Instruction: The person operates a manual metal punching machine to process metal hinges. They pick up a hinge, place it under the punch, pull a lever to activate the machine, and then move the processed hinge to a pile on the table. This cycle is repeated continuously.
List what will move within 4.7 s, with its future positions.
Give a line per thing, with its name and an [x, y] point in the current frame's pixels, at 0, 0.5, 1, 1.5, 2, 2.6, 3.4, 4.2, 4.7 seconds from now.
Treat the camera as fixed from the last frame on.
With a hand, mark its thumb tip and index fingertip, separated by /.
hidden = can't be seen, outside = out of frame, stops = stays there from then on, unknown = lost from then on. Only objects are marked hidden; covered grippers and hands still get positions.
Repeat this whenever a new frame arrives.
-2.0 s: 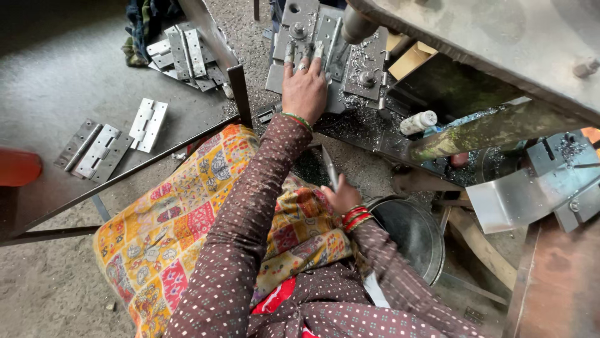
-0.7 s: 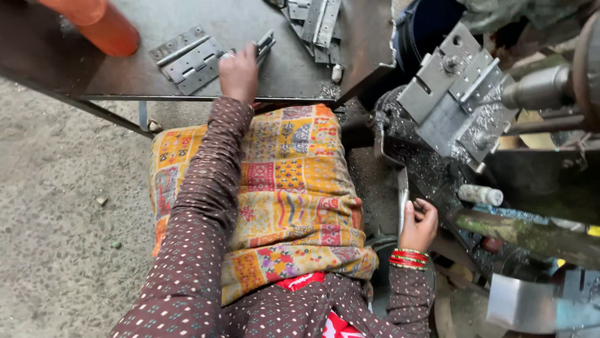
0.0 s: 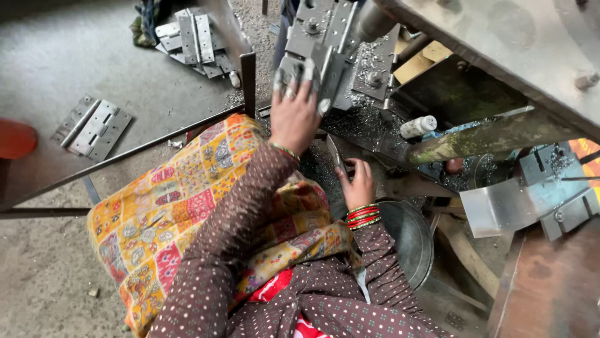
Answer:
steel butt hinge: [323, 75] [335, 73] [339, 64] [338, 61] [341, 54] [345, 39] [349, 32] [314, 66] [339, 83]
metal machine lever: [336, 157] [330, 166] [337, 159] [332, 162] [324, 166] [326, 164] [337, 158] stops
left hand: [321, 104]/[314, 78] [324, 98]/[320, 85] [326, 94]/[323, 84] [325, 87]/[321, 80] [325, 88]/[323, 81] [330, 75]/[330, 62] [333, 61]/[333, 56] [333, 79]/[334, 67] [336, 108]/[326, 81]
right hand: [338, 166]/[350, 159] [323, 177]/[339, 168] [328, 179]/[345, 173] [326, 177]/[342, 171] [316, 176]/[331, 170] [317, 178]/[330, 174] [333, 172]/[349, 166] [342, 164]/[356, 157] [341, 163]/[355, 153]

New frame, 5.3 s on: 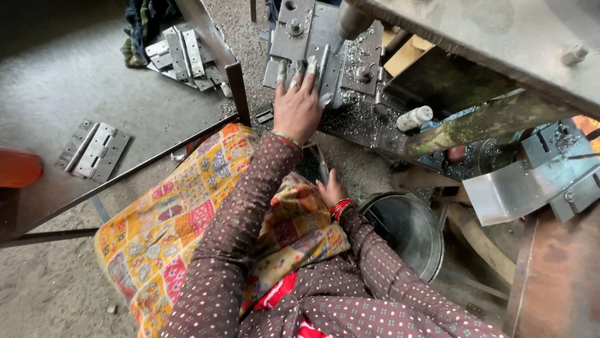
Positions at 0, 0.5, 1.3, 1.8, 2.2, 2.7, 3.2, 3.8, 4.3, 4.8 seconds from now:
steel butt hinge: [322, 72] [324, 57] [328, 42] [331, 27] [325, 30] stops
steel butt hinge: [102, 153] [102, 153] [102, 153] [102, 153] [102, 153] [102, 153] [102, 153] [102, 142] [106, 131] [283, 62]
metal machine lever: [322, 169] [322, 168] [329, 166] [324, 168] [328, 148] [307, 145] [290, 134] [353, 142] [352, 145] [338, 144]
left hand: [316, 98]/[312, 81] [315, 86]/[312, 72] [317, 73]/[317, 63] [321, 62]/[318, 62] [277, 131]/[293, 124] [286, 156]/[290, 135] [229, 142]/[223, 127] [128, 143]/[121, 139] [114, 138]/[113, 138] [291, 78]/[278, 54]
right hand: [318, 180]/[332, 170] [315, 178]/[329, 172] [323, 182]/[343, 170] [317, 178]/[330, 175] [337, 159]/[341, 144] [310, 145]/[312, 138] [297, 131]/[297, 123] [363, 154]/[370, 148] [351, 160]/[360, 160] [333, 160]/[352, 157]

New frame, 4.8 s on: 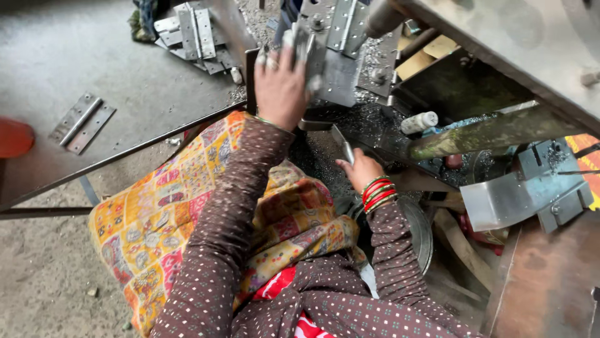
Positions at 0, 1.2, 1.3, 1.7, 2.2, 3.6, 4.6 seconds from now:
steel butt hinge: [307, 62] [342, 52] [339, 53] [339, 60] [346, 44] [341, 65] [337, 70]
metal machine lever: [344, 146] [334, 157] [326, 166] [332, 166] [328, 167] [339, 156] [323, 166]
left hand: [309, 78]/[299, 52] [331, 79]/[328, 67] [330, 77]/[327, 63] [336, 84]/[327, 74] [333, 75]/[334, 65] [348, 84]/[346, 76] [331, 93]/[327, 78]
right hand: [338, 162]/[356, 160] [329, 178]/[344, 173] [322, 175]/[335, 171] [326, 180]/[343, 169] [322, 179]/[339, 169] [344, 164]/[355, 155] [318, 177]/[331, 172]

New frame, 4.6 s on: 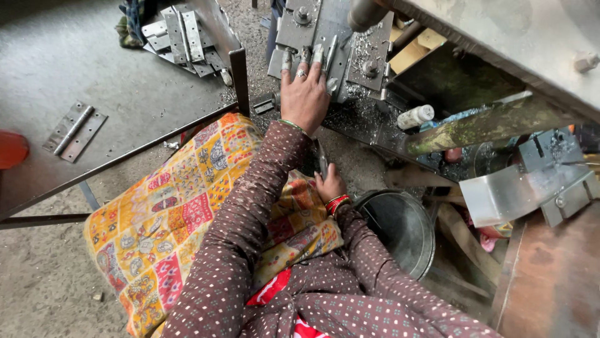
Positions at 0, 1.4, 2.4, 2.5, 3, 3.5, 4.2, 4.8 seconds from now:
steel butt hinge: [329, 62] [335, 36] [336, 20] stops
steel butt hinge: [74, 131] [74, 131] [64, 137] [68, 137] [97, 133] [99, 141] [231, 83] [333, 81]
metal machine lever: [322, 161] [328, 165] [341, 158] [340, 156] [341, 154] [342, 157] [337, 152] [337, 153]
left hand: [324, 87]/[320, 71] [323, 70]/[326, 60] [94, 136]/[77, 127] [91, 146]/[79, 136] [98, 112]/[92, 94] [107, 111]/[92, 102] [212, 65]/[199, 53] [324, 104]/[321, 83]
right hand: [318, 172]/[331, 167] [321, 177]/[339, 165] [330, 176]/[341, 174] [330, 175]/[341, 174] [332, 173]/[343, 173] [331, 174]/[342, 174] [329, 170]/[342, 166] [328, 170]/[350, 156]

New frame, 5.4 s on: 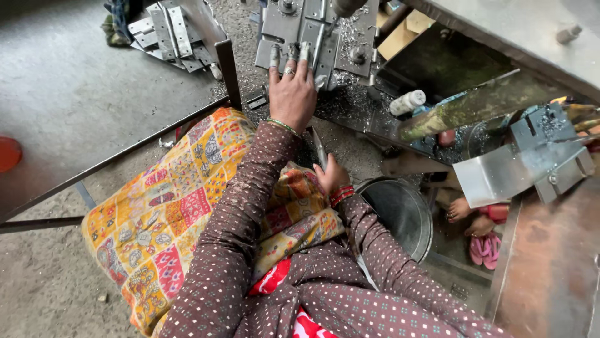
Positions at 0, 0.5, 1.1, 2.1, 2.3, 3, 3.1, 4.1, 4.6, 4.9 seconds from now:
steel butt hinge: [318, 52] [319, 60] [316, 38] [326, 18] [326, 16] [321, 93] [329, 99] [320, 53] [317, 56] [318, 40]
metal machine lever: [320, 152] [316, 159] [316, 154] [330, 147] [319, 157] [330, 145] [326, 146] [326, 145] [323, 157] [316, 159]
left hand: [311, 81]/[304, 69] [311, 89]/[307, 75] [311, 70]/[305, 55] [313, 52]/[317, 41] [313, 45]/[315, 33] [315, 119]/[316, 107] [315, 110]/[316, 102] [318, 85]/[311, 67] [312, 80]/[307, 62] [311, 69]/[308, 54]
right hand: [313, 165]/[327, 158] [313, 169]/[324, 163] [314, 166]/[327, 160] [324, 170]/[340, 162] [314, 170]/[328, 160] [334, 152]/[348, 143] [334, 153]/[346, 145] [326, 159]/[340, 151] [318, 166]/[334, 158] [314, 170]/[328, 162]

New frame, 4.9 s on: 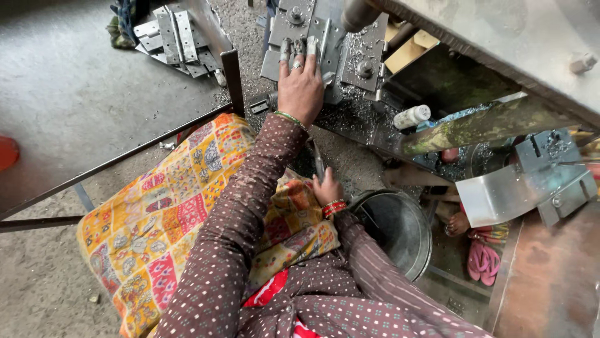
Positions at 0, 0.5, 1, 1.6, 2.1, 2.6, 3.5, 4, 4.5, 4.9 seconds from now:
steel butt hinge: [323, 47] [328, 35] [331, 27] [326, 5] stops
pile of steel hinges: [173, 44] [173, 44] [173, 44] [173, 44] [199, 40] [186, 64] [144, 90] stops
steel butt hinge: [176, 37] [176, 37] [176, 37] [176, 37] hidden hidden [145, 93] [215, 32] [223, 43] [301, 70]
metal machine lever: [318, 163] [327, 160] [332, 156] [334, 152] [340, 150] [341, 146] [338, 142] [334, 144] [332, 149] [329, 148]
left hand: [316, 75]/[314, 61] [321, 69]/[319, 57] [320, 60]/[319, 60] [248, 72]/[242, 56] [207, 35]/[188, 13] [189, 63]/[177, 29] [147, 105]/[118, 103] [204, 62]/[181, 41] [215, 66]/[196, 51] [284, 77]/[266, 59]
right hand: [316, 174]/[330, 167] [320, 176]/[335, 169] [325, 178]/[341, 174] [325, 173]/[338, 172] [329, 166]/[340, 169] [330, 160]/[340, 164] [329, 158]/[341, 160] [325, 161]/[339, 160] stops

